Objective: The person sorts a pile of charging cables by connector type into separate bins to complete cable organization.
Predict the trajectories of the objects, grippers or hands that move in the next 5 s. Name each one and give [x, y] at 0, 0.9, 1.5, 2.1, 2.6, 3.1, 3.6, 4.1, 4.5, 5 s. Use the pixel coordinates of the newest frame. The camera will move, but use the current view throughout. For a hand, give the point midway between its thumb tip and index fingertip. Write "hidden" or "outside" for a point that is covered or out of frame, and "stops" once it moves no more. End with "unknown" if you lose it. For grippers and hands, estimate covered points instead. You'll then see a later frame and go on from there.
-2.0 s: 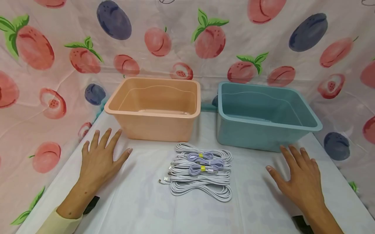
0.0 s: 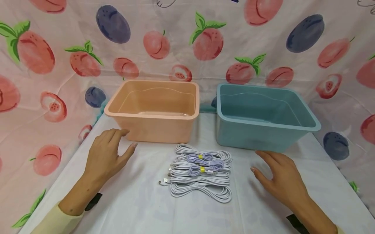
coiled purple cable with yellow tie: [203, 170] [203, 170] [203, 170] [203, 170] [202, 170] [202, 170] [203, 164] [203, 155] [202, 147] [202, 139]
left hand: [133, 138] [142, 126] [150, 118] stops
right hand: [254, 161] [233, 160] [216, 164] [205, 169] [204, 172] [205, 170] [206, 164] [206, 156] [205, 148] [205, 140]

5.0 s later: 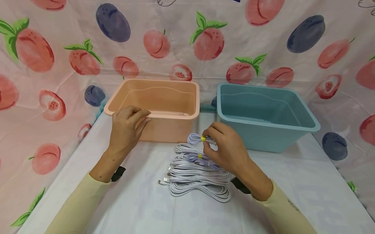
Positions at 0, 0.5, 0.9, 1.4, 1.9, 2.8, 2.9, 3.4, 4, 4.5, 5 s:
coiled purple cable with yellow tie: [203, 139] [198, 130] [196, 124] [189, 116] [181, 112] [176, 110] [173, 113] hidden hidden hidden hidden
right hand: [205, 140] [201, 132] [199, 125] [193, 117] [184, 112] [179, 110] [179, 109] [180, 109] [185, 116] [190, 126] [195, 138]

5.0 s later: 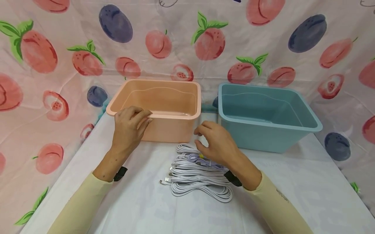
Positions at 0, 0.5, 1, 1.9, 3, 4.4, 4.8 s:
coiled purple cable: [210, 164] [210, 164] [210, 164] [205, 162] [203, 158] [202, 136] [203, 133]
right hand: [197, 138] [201, 147] [205, 156] [210, 164] [210, 158] [204, 136] [204, 132]

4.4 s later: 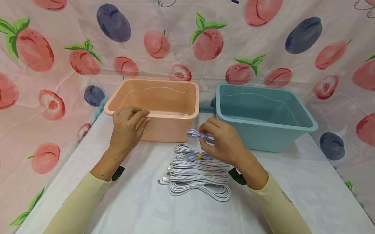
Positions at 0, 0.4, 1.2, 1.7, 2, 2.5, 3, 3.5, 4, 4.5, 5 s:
coiled purple cable: [200, 136] [201, 132] [196, 118] [193, 113] [190, 112] [188, 110] hidden hidden hidden hidden hidden
right hand: [202, 136] [202, 132] [197, 119] [193, 114] [191, 112] [189, 111] [191, 109] [195, 115] [199, 123] [198, 134] [196, 143]

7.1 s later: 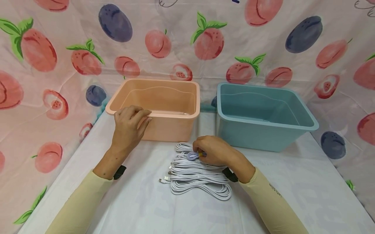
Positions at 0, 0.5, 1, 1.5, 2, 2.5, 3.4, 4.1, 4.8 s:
coiled purple cable with yellow tie: [200, 154] [200, 151] [200, 150] [200, 144] [199, 141] [197, 138] [196, 132] [196, 126] [192, 116]
right hand: [198, 155] [199, 152] [198, 150] [198, 145] [198, 141] [197, 138] [196, 132] [196, 127] [193, 116]

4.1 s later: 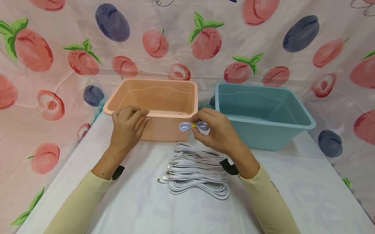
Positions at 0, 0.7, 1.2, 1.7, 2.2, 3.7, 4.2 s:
coiled purple cable with yellow tie: [193, 125] [190, 115] [191, 110] [189, 112] [185, 113] hidden hidden
right hand: [193, 126] [191, 116] [192, 111] [190, 112] [187, 114] [190, 126] [192, 134]

